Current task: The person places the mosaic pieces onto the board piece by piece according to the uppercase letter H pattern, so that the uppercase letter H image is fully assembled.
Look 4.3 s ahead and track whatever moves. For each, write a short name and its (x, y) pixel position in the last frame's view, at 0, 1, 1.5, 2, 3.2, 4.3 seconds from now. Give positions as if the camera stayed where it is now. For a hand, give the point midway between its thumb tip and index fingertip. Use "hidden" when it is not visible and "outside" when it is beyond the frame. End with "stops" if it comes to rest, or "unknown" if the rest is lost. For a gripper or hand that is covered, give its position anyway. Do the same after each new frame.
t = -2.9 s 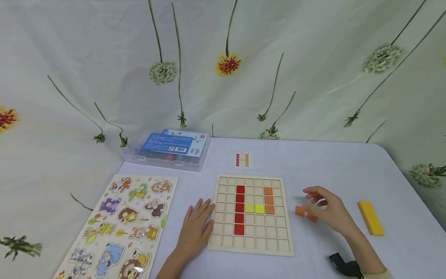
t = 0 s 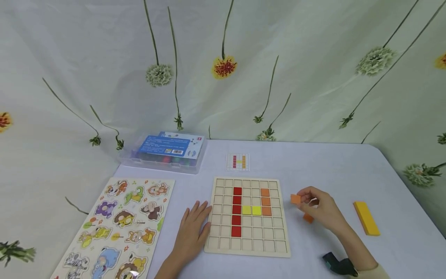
orange square mosaic tile: (295, 199) (274, 212) (269, 219) stops
right hand: (288, 200) (267, 214) (262, 220) (261, 222) (272, 209) (302, 209)

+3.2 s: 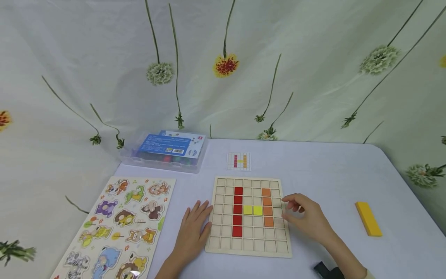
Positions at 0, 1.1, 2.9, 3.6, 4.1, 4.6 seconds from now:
orange square mosaic tile: (311, 218) (311, 218) (311, 217) (310, 213) (297, 217) (276, 227)
right hand: (274, 209) (304, 209) (303, 218) (302, 214) (289, 218) (268, 228)

